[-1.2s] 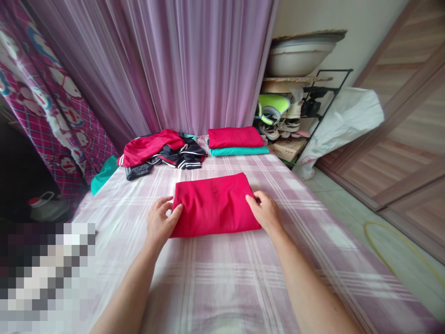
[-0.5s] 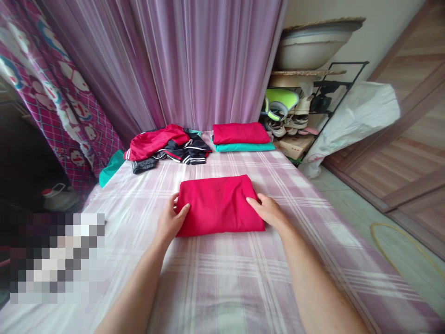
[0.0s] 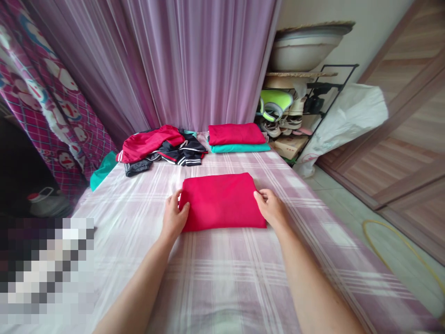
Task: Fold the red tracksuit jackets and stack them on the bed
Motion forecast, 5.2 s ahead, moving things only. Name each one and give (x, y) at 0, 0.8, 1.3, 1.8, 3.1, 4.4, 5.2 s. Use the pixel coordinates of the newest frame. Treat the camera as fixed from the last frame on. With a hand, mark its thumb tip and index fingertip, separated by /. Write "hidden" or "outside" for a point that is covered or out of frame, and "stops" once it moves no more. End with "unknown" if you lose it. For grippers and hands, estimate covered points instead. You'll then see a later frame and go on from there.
left hand: (186, 202)/(183, 189) (194, 180)/(195, 180) (190, 175)/(187, 177) (184, 182)/(183, 178) (214, 196)/(212, 186) (181, 226)/(183, 221) (181, 224)/(183, 222)
right hand: (255, 192)/(258, 192) (234, 203)/(235, 189) (233, 203)/(234, 189) (232, 203)/(233, 190) (244, 208)/(242, 195) (249, 215)/(249, 202) (250, 215)/(249, 202)

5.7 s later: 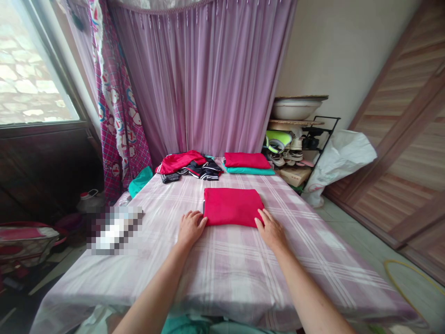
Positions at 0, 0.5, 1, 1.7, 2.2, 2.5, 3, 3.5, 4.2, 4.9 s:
folded red tracksuit jacket: (233, 206) (233, 206) (233, 206) (232, 203) (239, 151) (246, 152) (246, 156) stops
left hand: (206, 217)/(205, 217) (206, 217)/(205, 217) (205, 214)/(204, 216) (212, 205)/(211, 201) (226, 150)/(225, 146) (227, 157)/(222, 152) (221, 185)/(224, 185) (211, 183)/(211, 184) (202, 178)/(201, 180) (192, 162)/(190, 160)
right hand: (258, 219)/(257, 210) (258, 218)/(256, 210) (260, 217)/(259, 209) (253, 207)/(255, 204) (256, 152)/(257, 148) (265, 157)/(269, 155) (253, 186)/(250, 185) (251, 184)/(248, 185) (249, 185)/(246, 186) (248, 185)/(245, 187)

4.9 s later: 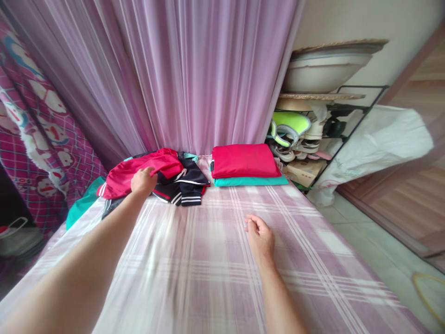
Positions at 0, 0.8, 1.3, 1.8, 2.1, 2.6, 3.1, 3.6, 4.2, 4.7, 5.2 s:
red, white and navy tracksuit jacket: (144, 171) (159, 182) (175, 228) (179, 232) (178, 231) (178, 231) (181, 230) (186, 231) (200, 242) (235, 249) (234, 266)
left hand: (157, 175)/(155, 172) (164, 211)/(169, 205) (196, 281)/(205, 276) (138, 239)/(131, 230) (140, 239)/(138, 233) (141, 240)/(134, 233) (140, 238)/(140, 234) (157, 243)/(164, 233) (208, 329)/(222, 316) outside (169, 224)/(183, 205)
right hand: (251, 220)/(244, 217) (248, 220)/(242, 218) (248, 221)/(242, 217) (247, 221)/(242, 218) (247, 221)/(242, 217) (247, 221)/(242, 217) (247, 222)/(242, 218) (246, 218)/(243, 212) (214, 222)/(206, 213) (315, 258)/(312, 236) (268, 249)/(269, 232)

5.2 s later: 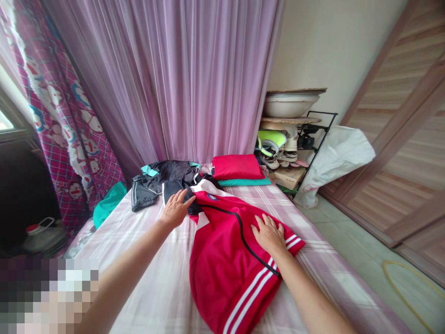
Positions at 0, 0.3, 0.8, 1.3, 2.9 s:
red, white and navy tracksuit jacket: (232, 243) (230, 242) (224, 249) (227, 248) (225, 235)
left hand: (184, 210)/(194, 197) (186, 210)/(189, 212) (170, 260)/(166, 264) (176, 219)/(174, 214) (184, 177)/(181, 169)
right hand: (254, 226)/(256, 217) (256, 225)/(257, 216) (275, 223)/(280, 217) (292, 210)/(286, 207) (280, 202)/(286, 195)

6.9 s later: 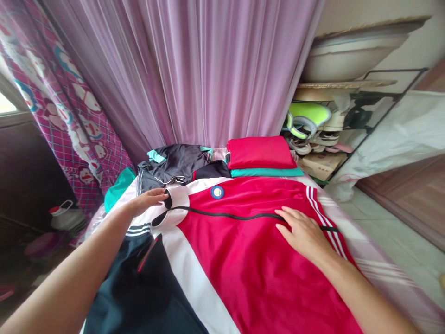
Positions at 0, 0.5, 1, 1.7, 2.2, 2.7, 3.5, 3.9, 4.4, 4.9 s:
red, white and navy tracksuit jacket: (226, 246) (227, 249) (228, 252) (227, 249) (228, 249) (227, 252) (239, 252) (239, 251) (234, 241) (235, 238)
left hand: (169, 195)/(170, 195) (167, 192)/(164, 192) (155, 225)/(153, 231) (173, 205)/(166, 212) unknown
right hand: (280, 221)/(274, 210) (283, 233)/(279, 223) (283, 232)/(279, 221) (291, 240)/(286, 228) (281, 236)/(278, 223) (284, 242)/(279, 230) (341, 241)/(343, 244) (293, 210)/(289, 201) (278, 215)/(275, 208) (278, 216)/(275, 208)

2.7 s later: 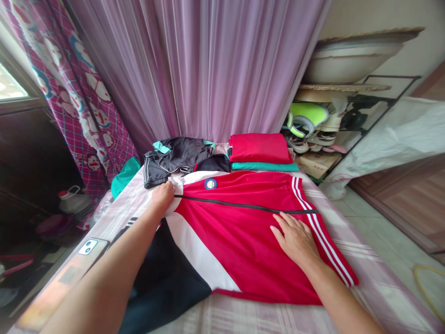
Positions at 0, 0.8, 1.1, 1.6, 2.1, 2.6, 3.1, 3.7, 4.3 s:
red, white and navy tracksuit jacket: (226, 232) (236, 234) (237, 231) (233, 224) (233, 221) (233, 223) (230, 223) (233, 220) (234, 219)
left hand: (173, 186)/(171, 186) (201, 201)/(201, 190) (201, 181)/(197, 184) (204, 162)/(202, 161) (197, 155)/(197, 148) (197, 171)/(192, 169) (188, 167)/(182, 161) (214, 165)/(215, 164) (199, 150)/(199, 147)
right hand: (276, 225)/(273, 216) (327, 226)/(328, 229) (287, 198)/(283, 191) (273, 203)/(271, 197) stops

